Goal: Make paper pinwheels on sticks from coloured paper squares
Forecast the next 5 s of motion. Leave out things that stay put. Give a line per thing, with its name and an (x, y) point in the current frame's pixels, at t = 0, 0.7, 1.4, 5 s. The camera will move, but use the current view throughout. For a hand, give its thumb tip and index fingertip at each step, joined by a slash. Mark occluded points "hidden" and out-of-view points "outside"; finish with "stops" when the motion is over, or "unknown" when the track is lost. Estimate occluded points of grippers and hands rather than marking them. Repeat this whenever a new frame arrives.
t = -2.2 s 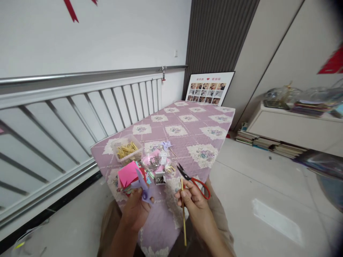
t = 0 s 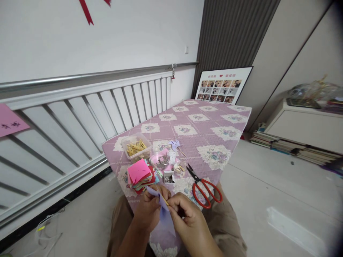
lavender paper pinwheel: (161, 202) (168, 191) (180, 155) (182, 138)
wooden stick: (171, 209) (184, 224) (193, 174) (192, 145)
right hand: (169, 206)/(170, 213) (169, 199)/(169, 200) (199, 182)/(199, 189) (167, 198)/(166, 196)

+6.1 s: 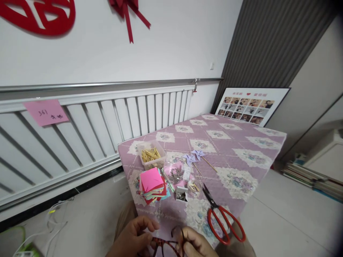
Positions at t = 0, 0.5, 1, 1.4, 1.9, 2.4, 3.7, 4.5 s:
red-framed eyeglasses: (163, 243) (156, 231) (139, 208) (120, 165) (126, 150) hidden (130, 153) (130, 153)
left hand: (154, 235)/(153, 232) (142, 216)/(147, 220) (154, 222)/(151, 208) (126, 171)/(123, 169) (128, 156)/(125, 155) unknown

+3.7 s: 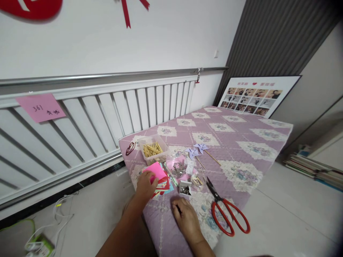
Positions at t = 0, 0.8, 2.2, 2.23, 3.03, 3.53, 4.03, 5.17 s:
pink paper square: (155, 172) (155, 172) (154, 173) (154, 173) (181, 207) (183, 206) (185, 206) (179, 201)
left hand: (155, 178)/(155, 177) (154, 179)/(156, 177) (149, 173)/(151, 172) (148, 174)/(151, 172) (167, 215)/(177, 214) (167, 213)/(177, 213) (174, 204)/(178, 201) (177, 199)/(175, 195)
right hand: (175, 205)/(172, 207) (176, 205)/(172, 208) (176, 206)/(173, 209) (176, 206)/(172, 209) (189, 206)/(184, 205) (197, 206)/(188, 202) (191, 205)/(189, 207) (222, 218)/(219, 210)

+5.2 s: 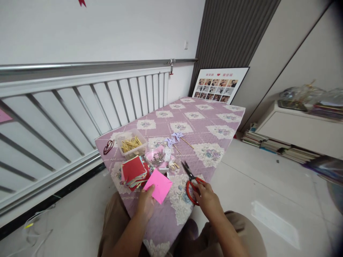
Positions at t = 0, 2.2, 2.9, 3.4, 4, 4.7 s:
pink paper square: (158, 186) (159, 182) (160, 182) (160, 182) (160, 182) (168, 198)
red-handled scissors: (194, 183) (179, 224) (180, 226) (179, 226) (180, 226) (197, 203)
left hand: (156, 184)/(155, 181) (157, 182)/(154, 178) (157, 183)/(156, 179) (158, 183)/(155, 180) (157, 182)/(155, 179) (165, 189)/(164, 186)
right hand: (194, 190)/(192, 185) (178, 238)/(172, 220) (177, 234)/(171, 221) (177, 235)/(171, 221) (177, 239)/(171, 221) (190, 204)/(189, 192)

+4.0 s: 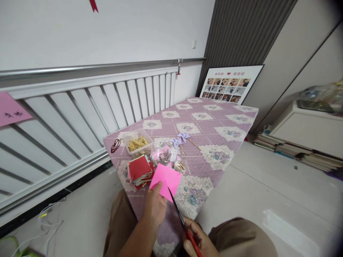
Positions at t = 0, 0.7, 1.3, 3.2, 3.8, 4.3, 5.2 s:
pink paper square: (166, 182) (174, 198) (180, 192) (163, 176) stops
red-handled scissors: (185, 227) (203, 205) (200, 196) hidden (182, 220) stops
left hand: (163, 182)/(161, 178) (171, 189)/(169, 186) (165, 186)/(172, 188) (163, 175)/(162, 173) stops
right hand: (183, 241)/(177, 222) (197, 205)/(196, 194) (187, 194)/(190, 187) unknown

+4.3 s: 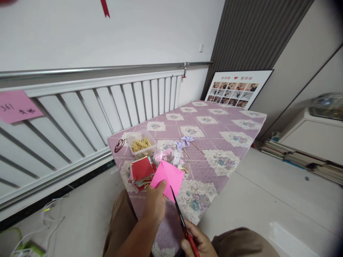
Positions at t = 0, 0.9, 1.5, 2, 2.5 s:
pink paper square: (167, 180) (167, 180) (165, 178) (172, 202) (179, 202)
red-handled scissors: (184, 226) (184, 227) (185, 228) (208, 212) (203, 208)
left hand: (168, 179)/(165, 176) (167, 180)/(165, 176) (164, 177)/(163, 176) (167, 198)/(168, 197) (163, 189)/(176, 189)

